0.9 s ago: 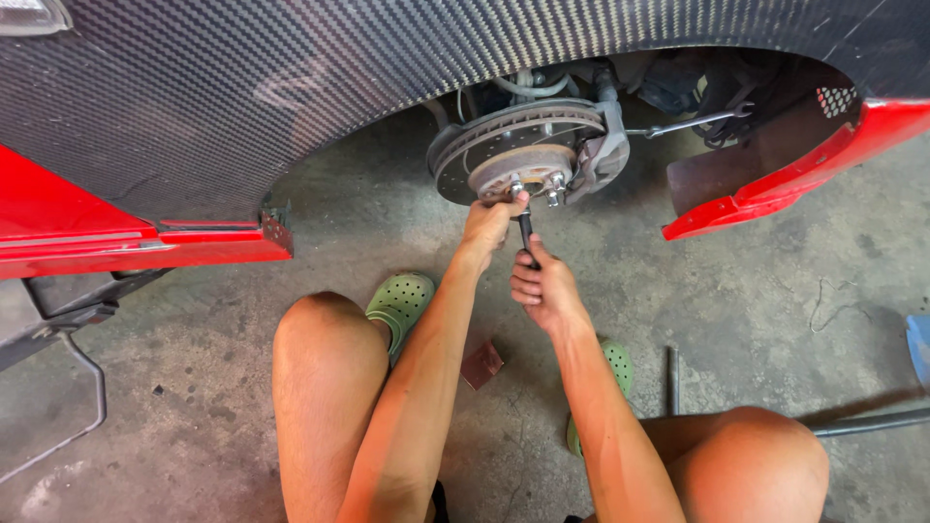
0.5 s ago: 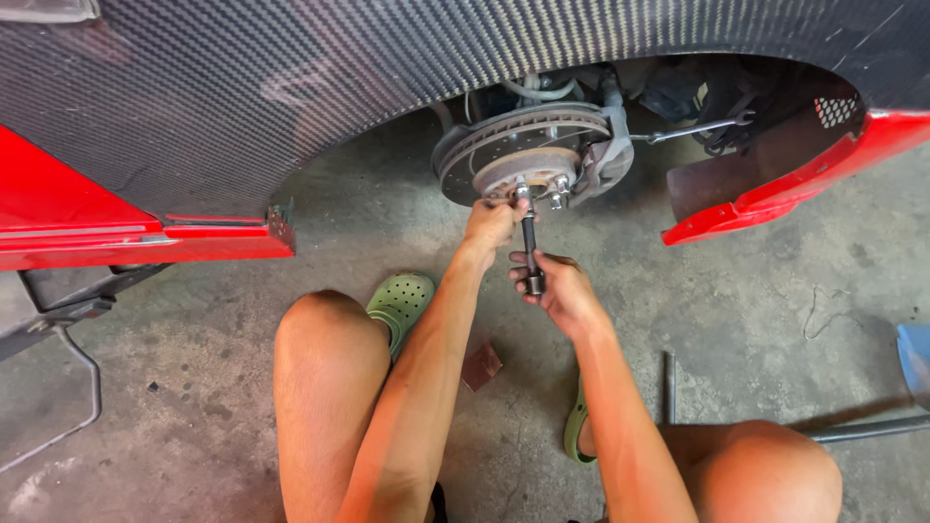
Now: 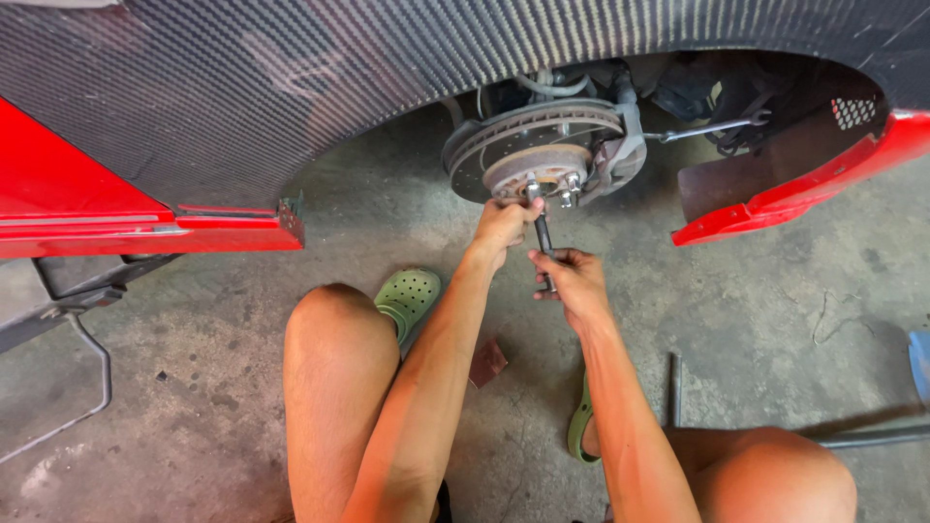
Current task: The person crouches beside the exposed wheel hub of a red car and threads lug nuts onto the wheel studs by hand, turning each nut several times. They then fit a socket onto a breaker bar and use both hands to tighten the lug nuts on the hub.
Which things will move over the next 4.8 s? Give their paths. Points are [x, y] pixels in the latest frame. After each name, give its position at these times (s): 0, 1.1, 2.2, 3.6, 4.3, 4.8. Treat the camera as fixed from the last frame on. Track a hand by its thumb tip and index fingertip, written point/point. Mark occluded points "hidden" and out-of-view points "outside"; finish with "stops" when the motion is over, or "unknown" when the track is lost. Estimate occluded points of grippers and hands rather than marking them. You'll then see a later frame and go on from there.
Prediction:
socket with black extension bar: [543, 243] [536, 248] [538, 247] [643, 387] [637, 420] [623, 400]
chrome lug nut: hidden hidden hidden [592, 371] [587, 400] [584, 384]
left hand: [545, 200]/[546, 207] [530, 207]/[539, 198] [527, 195]/[535, 192] [665, 411]/[690, 366] [659, 448]/[677, 391] [673, 432]/[680, 372]
right hand: [537, 249]/[537, 257] [552, 254]/[530, 260] [539, 256]/[534, 254] [639, 372]/[634, 348] [595, 432]/[598, 390] [590, 445]/[584, 421]

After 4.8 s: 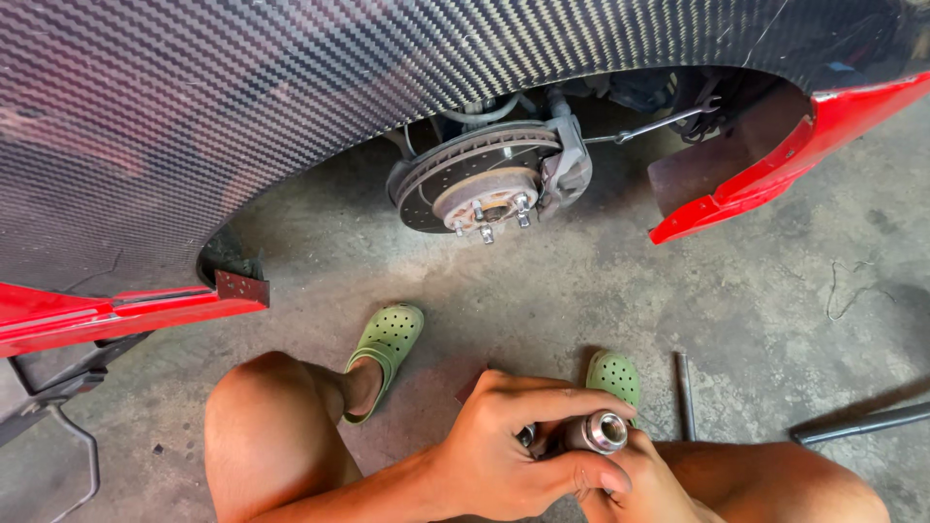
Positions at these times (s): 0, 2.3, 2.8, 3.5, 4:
socket with black extension bar: [590, 433] hidden [528, 433] [468, 275] [473, 278]
chrome lug nut: [525, 434] hidden [544, 384] [457, 234] [461, 236]
left hand: [621, 479]/[624, 410] [401, 373]/[393, 371] [545, 401]/[549, 405] [460, 239]/[474, 241] [462, 236]/[476, 241]

